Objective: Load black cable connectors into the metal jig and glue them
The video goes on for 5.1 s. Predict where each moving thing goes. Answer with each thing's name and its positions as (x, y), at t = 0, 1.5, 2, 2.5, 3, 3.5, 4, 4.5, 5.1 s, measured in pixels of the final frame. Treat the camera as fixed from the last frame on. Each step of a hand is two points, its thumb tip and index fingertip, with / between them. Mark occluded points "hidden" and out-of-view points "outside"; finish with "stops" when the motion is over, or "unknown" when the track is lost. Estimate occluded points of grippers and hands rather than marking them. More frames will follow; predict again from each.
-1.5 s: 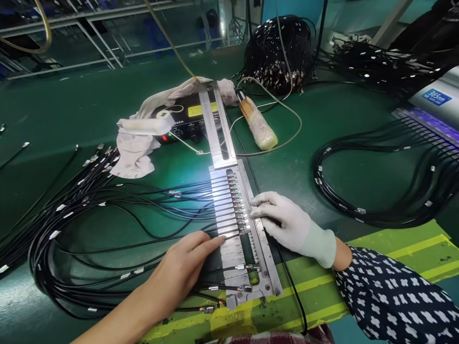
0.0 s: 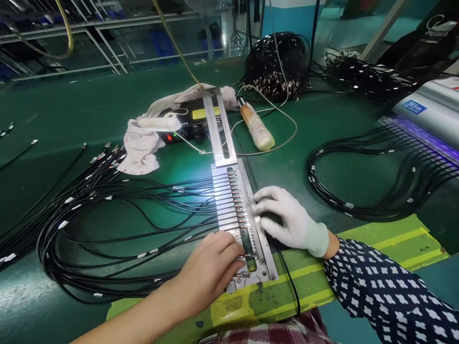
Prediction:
black cable with connector: (242, 256) (231, 233) stops
black cable with connector: (237, 271) (237, 271) (237, 271) (237, 271) (237, 271) (237, 271) (211, 272) (198, 244) (235, 238)
left hand: (241, 263)/(245, 261) (219, 253)/(229, 243) (218, 242)/(230, 234) (210, 249)/(229, 235) (225, 287)/(236, 278) (169, 284)/(176, 277) (190, 289)/(202, 284) (170, 259)/(171, 254) (214, 248)/(233, 240)
right hand: (260, 221)/(254, 217) (258, 216)/(256, 218) (257, 212)/(254, 215) (255, 209)/(254, 212) (260, 218)/(258, 224) (259, 216)/(259, 223) stops

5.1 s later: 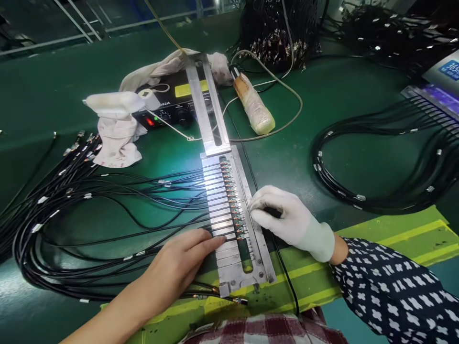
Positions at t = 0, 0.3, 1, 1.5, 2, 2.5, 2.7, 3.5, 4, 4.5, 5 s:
black cable with connector: (212, 288) (212, 288) (212, 288) (206, 303) (206, 279) (229, 249) (230, 247) (237, 245) (231, 248) stops
black cable with connector: (235, 300) (235, 300) (235, 300) (235, 300) (235, 300) (235, 300) (235, 300) (235, 300) (248, 300) (246, 304) (232, 258)
left hand: (205, 251)/(226, 241) (203, 262)/(223, 245) (198, 263)/(220, 242) (202, 302)/(209, 299) (179, 289)/(190, 282) (214, 257)/(222, 253) (209, 260)/(219, 253) (230, 257)/(249, 244) (209, 303)/(216, 297) (205, 302)/(208, 312) (197, 283)/(217, 264)

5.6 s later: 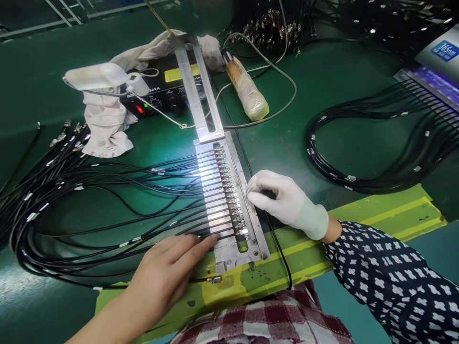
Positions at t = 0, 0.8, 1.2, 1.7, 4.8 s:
glue dispenser syringe: (227, 57) (227, 57) (227, 57) (227, 57) (406, 94)
black cable with connector: (211, 279) (211, 279) (211, 279) (142, 252) hidden
left hand: (191, 259)/(213, 239) (189, 257)/(212, 240) (180, 279)/(201, 259) (102, 291)/(119, 267) unknown
right hand: (250, 195)/(253, 203) (250, 195)/(254, 203) (251, 196)/(252, 204) (250, 198)/(252, 206) (436, 62)/(362, 82)

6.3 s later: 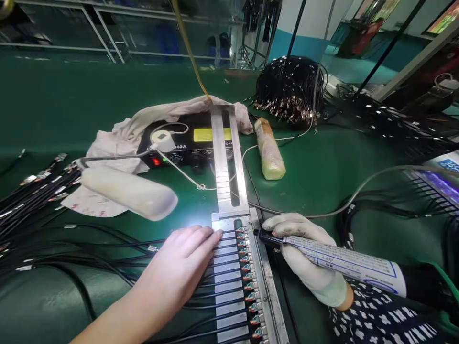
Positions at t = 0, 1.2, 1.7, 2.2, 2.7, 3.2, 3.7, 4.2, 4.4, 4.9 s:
glue dispenser syringe: (341, 262) (336, 261) (337, 260) (332, 258) (336, 261) (342, 265) (341, 270) (342, 269) (341, 269) (338, 265)
right hand: (278, 244)/(275, 238) (272, 246)/(269, 238) (273, 247)/(270, 239) (270, 244)/(268, 235) (275, 247)/(270, 238) (278, 248)/(274, 239) (276, 251)/(271, 246) (277, 251)/(272, 248) (277, 251)/(272, 249) (276, 249)/(271, 244)

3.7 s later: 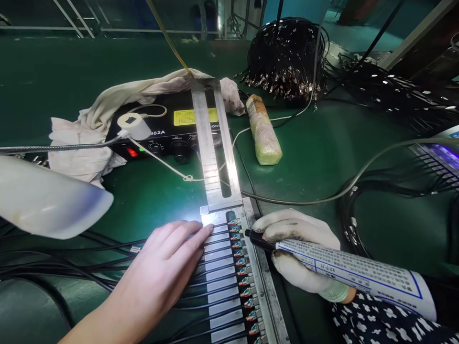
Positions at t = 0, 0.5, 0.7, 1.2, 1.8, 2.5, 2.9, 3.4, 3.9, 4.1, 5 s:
glue dispenser syringe: (349, 269) (349, 268) (349, 268) (345, 264) (349, 267) (366, 299) (354, 286) (360, 291) (354, 284) (353, 283) (367, 310)
right hand: (270, 248)/(264, 244) (272, 247)/(265, 246) (272, 247)/(266, 246) (270, 246)/(264, 241) (273, 247)/(265, 245) (280, 270)/(271, 260) (272, 261)/(266, 253) (277, 263)/(268, 258) (272, 259)/(266, 252) (271, 257)/(265, 251) (278, 279)/(271, 268)

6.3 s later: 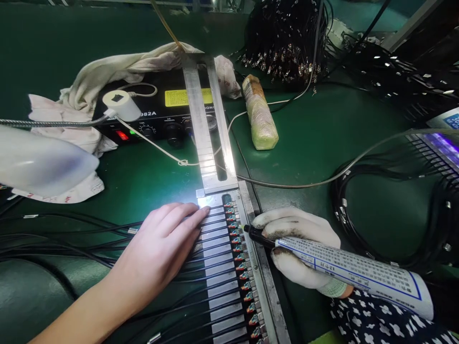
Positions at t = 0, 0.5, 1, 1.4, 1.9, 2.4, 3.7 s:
glue dispenser syringe: (348, 268) (352, 271) (365, 282) (358, 288) (358, 286) stops
right hand: (269, 252)/(263, 238) (271, 252)/(265, 240) (280, 261)/(272, 247) (274, 266)/(267, 251) stops

